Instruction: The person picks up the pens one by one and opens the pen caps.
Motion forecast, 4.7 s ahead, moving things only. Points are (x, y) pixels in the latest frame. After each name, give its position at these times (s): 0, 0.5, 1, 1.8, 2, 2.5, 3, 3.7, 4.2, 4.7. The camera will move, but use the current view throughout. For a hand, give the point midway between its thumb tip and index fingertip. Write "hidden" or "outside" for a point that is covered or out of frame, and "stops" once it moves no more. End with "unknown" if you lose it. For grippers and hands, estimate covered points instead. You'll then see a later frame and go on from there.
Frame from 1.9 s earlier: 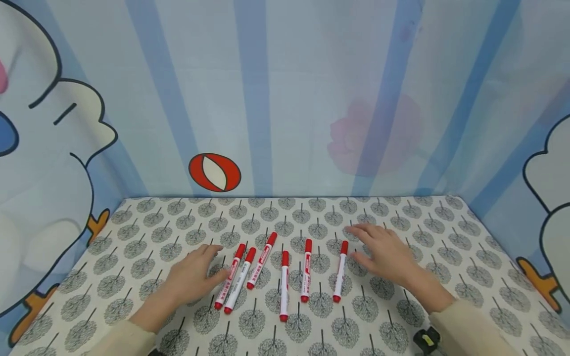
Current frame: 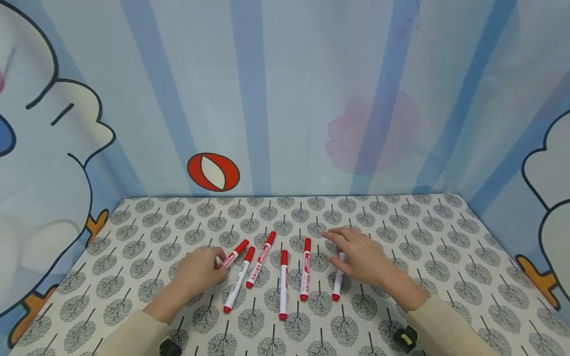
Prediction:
white marker with red label: (226, 263) (233, 256) (254, 257) (284, 259) (289, 261) (291, 262) (290, 259) (291, 258) (274, 249) (270, 249)
red marker cap: (241, 246) (250, 244) (270, 249) (301, 258) (307, 260) (315, 262) (320, 257) (323, 256) (334, 249) (339, 251)
left hand: (230, 259) (233, 254) (250, 252) (277, 254) (281, 255) (288, 256) (283, 254) (286, 254) (269, 248) (264, 246)
right hand: (321, 240) (320, 241) (320, 243) (312, 248) (309, 250) (306, 255) (308, 252) (312, 252) (324, 246) (328, 246)

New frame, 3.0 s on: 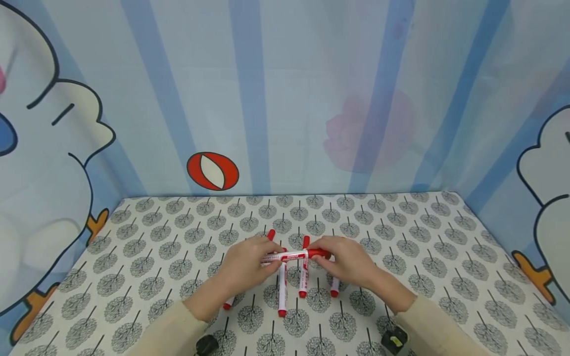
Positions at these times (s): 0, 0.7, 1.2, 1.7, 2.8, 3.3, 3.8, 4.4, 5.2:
white marker with red label: (289, 256) (290, 255) (273, 247) (269, 246) (210, 236) (172, 237) (141, 244) (130, 252) (130, 253)
red marker cap: (318, 254) (321, 254) (332, 246) (337, 248) (349, 244) (354, 241) (356, 241) (360, 239) (363, 237)
left hand: (282, 251) (285, 252) (268, 246) (263, 243) (211, 236) (178, 238) (149, 247) (137, 255) (138, 256)
right hand: (306, 249) (310, 249) (322, 244) (326, 244) (337, 239) (340, 237) (343, 236) (349, 235) (351, 234)

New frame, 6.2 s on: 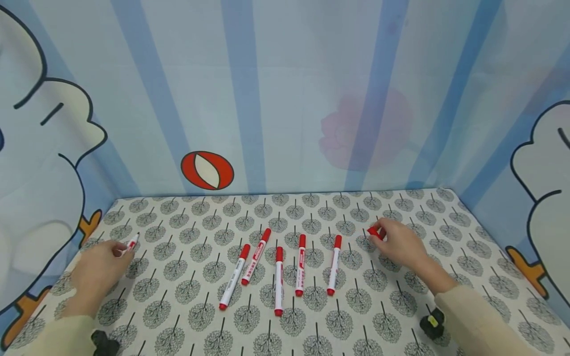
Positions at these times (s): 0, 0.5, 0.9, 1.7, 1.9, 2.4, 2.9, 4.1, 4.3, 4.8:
white marker with red label: (128, 248) (124, 255) (121, 261) stops
left hand: (140, 248) (162, 246) (183, 245) (207, 248) (208, 249) (211, 249) (216, 249) (236, 260) (238, 262) (241, 267)
right hand: (364, 231) (369, 231) (370, 232) (373, 233) (373, 233) (375, 233) (372, 225) (349, 218) (343, 220) (331, 227)

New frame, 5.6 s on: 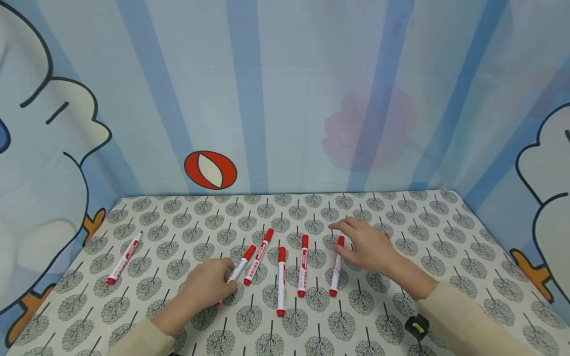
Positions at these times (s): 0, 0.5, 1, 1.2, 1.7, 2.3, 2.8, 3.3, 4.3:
white marker with small grey print: (236, 274) (230, 262) (238, 250) (246, 250) (268, 252) (286, 255) (289, 257) (289, 255) (274, 249)
red marker cap: (249, 252) (247, 245) (257, 237) (266, 238) (289, 245) (307, 252) (315, 253) (318, 251) (326, 251)
left hand: (239, 270) (231, 261) (237, 249) (243, 248) (262, 249) (276, 251) (282, 252) (278, 252) (267, 246)
right hand: (326, 232) (326, 232) (324, 233) (321, 234) (313, 237) (305, 245) (304, 250) (306, 248) (315, 248)

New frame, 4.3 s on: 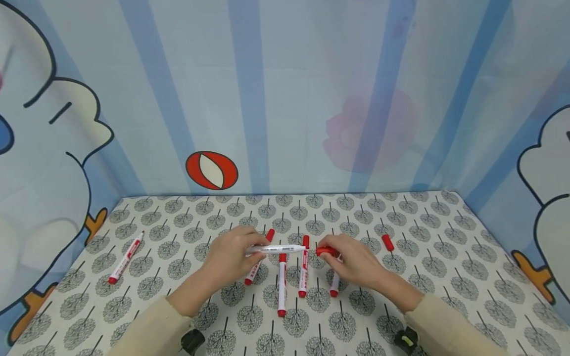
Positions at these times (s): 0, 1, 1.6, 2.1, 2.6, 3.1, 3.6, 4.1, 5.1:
white marker with small grey print: (275, 249) (265, 249) (234, 245) (211, 245) (187, 244) (165, 246) (151, 248) (144, 251) (144, 251)
red marker cap: (327, 251) (329, 249) (334, 247) (338, 247) (340, 247) (340, 248) (340, 249) stops
left hand: (268, 246) (254, 248) (230, 245) (208, 245) (186, 247) (165, 253) (150, 258) (145, 260) (146, 262)
right hand: (316, 249) (319, 244) (324, 243) (327, 242) (328, 243) (329, 244) stops

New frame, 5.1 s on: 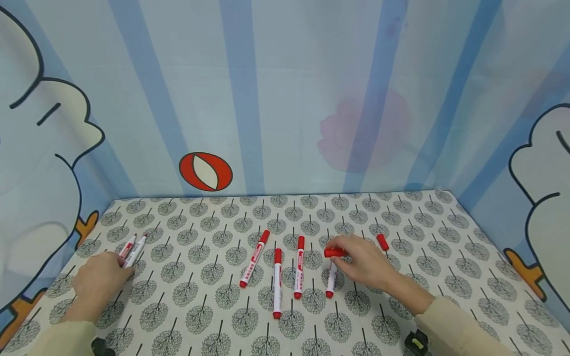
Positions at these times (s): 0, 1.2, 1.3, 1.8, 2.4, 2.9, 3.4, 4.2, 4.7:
red marker cap: (335, 253) (346, 244) (348, 242) (362, 232) (386, 220) (394, 227) (394, 231) (391, 235) (390, 235)
left hand: (139, 265) (140, 253) (142, 253) (159, 247) (175, 245) (185, 244) (194, 246) (198, 247) (201, 247)
right hand: (325, 248) (335, 239) (337, 238) (352, 230) (375, 220) (383, 227) stops

